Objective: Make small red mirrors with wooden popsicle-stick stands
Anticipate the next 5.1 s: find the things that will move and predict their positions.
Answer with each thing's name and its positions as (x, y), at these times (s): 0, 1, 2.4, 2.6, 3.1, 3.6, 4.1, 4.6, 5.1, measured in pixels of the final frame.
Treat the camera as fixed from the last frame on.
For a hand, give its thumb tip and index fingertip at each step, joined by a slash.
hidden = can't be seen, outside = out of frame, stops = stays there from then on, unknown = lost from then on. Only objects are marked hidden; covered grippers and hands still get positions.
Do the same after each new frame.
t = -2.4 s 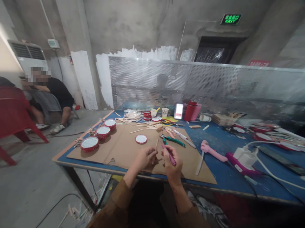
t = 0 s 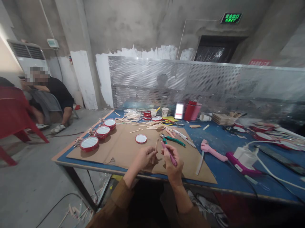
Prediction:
pink utility knife: (171, 156) (170, 146) (167, 151) stops
right hand: (164, 150)/(163, 146) (165, 140)/(164, 138) (162, 145)/(160, 145) stops

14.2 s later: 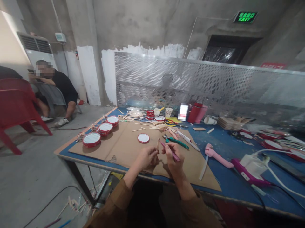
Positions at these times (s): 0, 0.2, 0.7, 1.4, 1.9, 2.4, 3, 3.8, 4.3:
pink utility knife: (172, 153) (171, 152) (172, 151) (172, 152) (172, 150) (174, 150) (173, 147) stops
right hand: (166, 146)/(164, 147) (166, 147)/(164, 147) (167, 146)/(165, 146) (167, 146)/(165, 146) (169, 144)/(166, 143) (169, 143)/(167, 144) (170, 141)/(168, 143) stops

